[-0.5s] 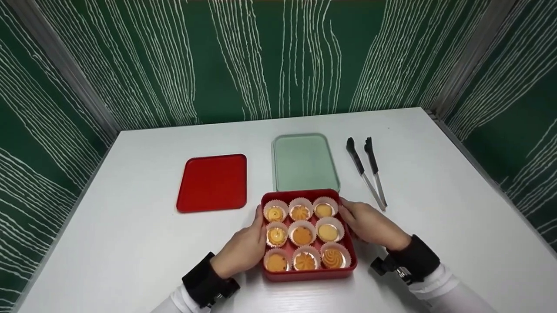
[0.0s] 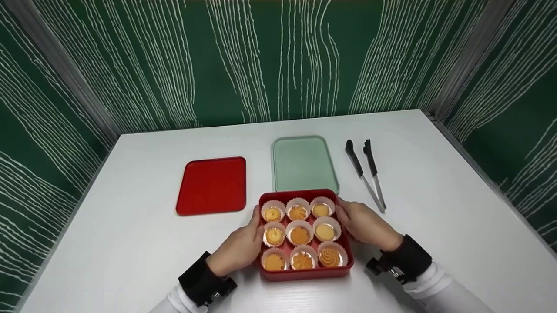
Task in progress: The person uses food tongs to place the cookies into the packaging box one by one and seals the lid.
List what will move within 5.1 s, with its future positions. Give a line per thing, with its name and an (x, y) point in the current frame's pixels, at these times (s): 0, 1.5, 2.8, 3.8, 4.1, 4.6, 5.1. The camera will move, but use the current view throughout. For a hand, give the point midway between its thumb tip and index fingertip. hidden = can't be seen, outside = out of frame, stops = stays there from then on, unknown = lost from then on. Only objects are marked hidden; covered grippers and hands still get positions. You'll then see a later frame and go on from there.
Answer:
red square box lid: (212, 186) (215, 185) (298, 192) (302, 219) (303, 225) (305, 228) (306, 229)
left hand: (273, 213) (194, 187) (260, 187) (272, 197) (278, 202) (280, 206) (279, 207)
right hand: (341, 200) (343, 201) (352, 179) (345, 199) (341, 205) (344, 207) (345, 209)

